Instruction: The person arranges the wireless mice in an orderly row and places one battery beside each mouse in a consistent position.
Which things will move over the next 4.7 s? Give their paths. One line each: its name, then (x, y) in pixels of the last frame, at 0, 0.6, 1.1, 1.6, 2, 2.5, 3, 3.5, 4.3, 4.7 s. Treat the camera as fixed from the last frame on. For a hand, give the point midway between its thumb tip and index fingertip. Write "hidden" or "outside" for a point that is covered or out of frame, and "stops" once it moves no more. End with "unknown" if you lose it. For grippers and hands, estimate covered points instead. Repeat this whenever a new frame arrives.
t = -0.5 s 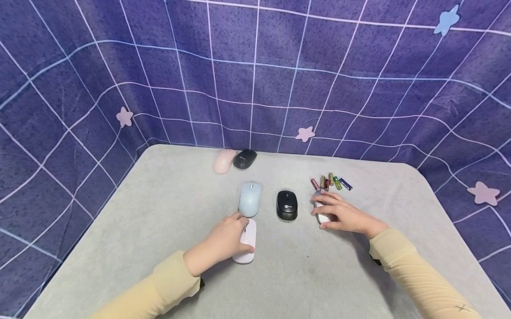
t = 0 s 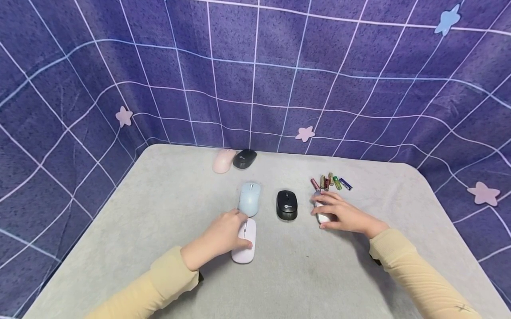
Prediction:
left hand: (244, 232) (238, 202) (233, 179) (226, 162) (222, 154) (222, 153) (223, 154) (227, 158) (226, 157) (223, 156)

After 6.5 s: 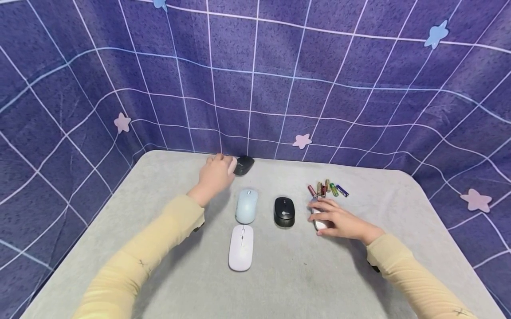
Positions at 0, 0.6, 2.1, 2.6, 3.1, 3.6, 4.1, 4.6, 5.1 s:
pink wireless mouse: (231, 166) (240, 175) (273, 216) (283, 229) (285, 240) (289, 243) (289, 244) (286, 254) (284, 255)
left hand: (226, 165) (236, 176) (269, 218) (279, 232) (282, 243) (285, 248) (285, 250) (281, 257) (276, 256)

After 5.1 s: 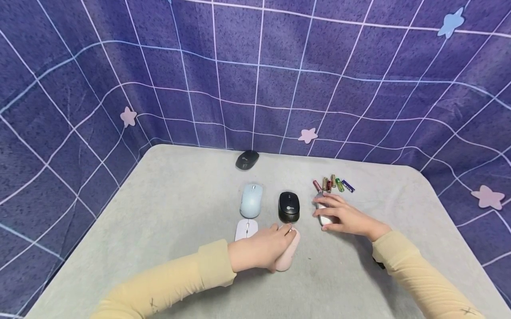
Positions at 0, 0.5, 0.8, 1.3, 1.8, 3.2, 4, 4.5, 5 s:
left hand: (280, 251) (287, 249) (289, 248) (290, 250) (289, 250) (260, 199) (253, 173) (249, 165) (250, 164)

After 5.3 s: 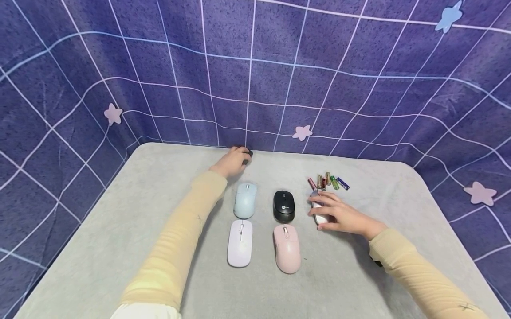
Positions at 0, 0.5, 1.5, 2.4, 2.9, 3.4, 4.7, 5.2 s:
long black wireless mouse: (248, 157) (248, 157) (251, 155) (266, 166) (285, 185) (300, 205) (329, 244) (329, 244)
left hand: (243, 163) (243, 165) (247, 165) (263, 179) (282, 199) (295, 221) (325, 260) (327, 259)

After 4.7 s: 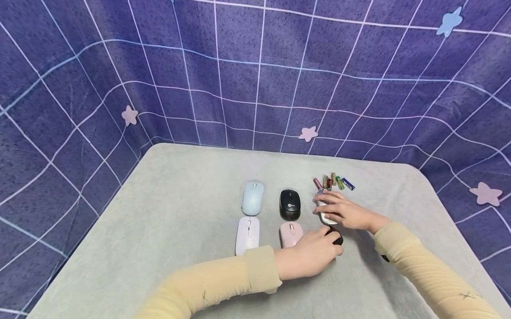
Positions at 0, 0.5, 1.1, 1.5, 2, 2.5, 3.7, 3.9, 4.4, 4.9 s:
long black wireless mouse: (334, 237) (334, 239) (334, 240) (336, 241) (338, 240) (334, 236) (338, 248) stops
left hand: (330, 255) (332, 255) (330, 258) (332, 254) (338, 251) (342, 249) (323, 243) (316, 237) (290, 214) (268, 202)

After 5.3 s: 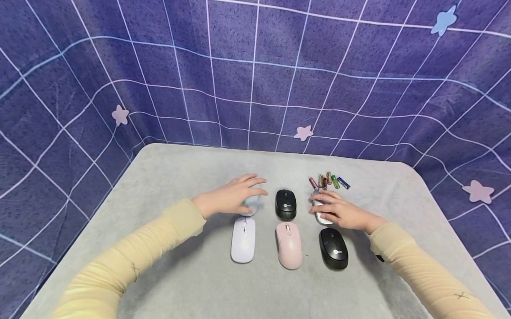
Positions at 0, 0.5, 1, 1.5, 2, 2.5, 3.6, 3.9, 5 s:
bunch of colorful batteries: (328, 182) (328, 182) (328, 182) (328, 182) (328, 182) (328, 182) (317, 182) stops
right hand: (310, 214) (311, 214) (311, 214) (310, 213) (312, 205) (312, 187) (308, 183) stops

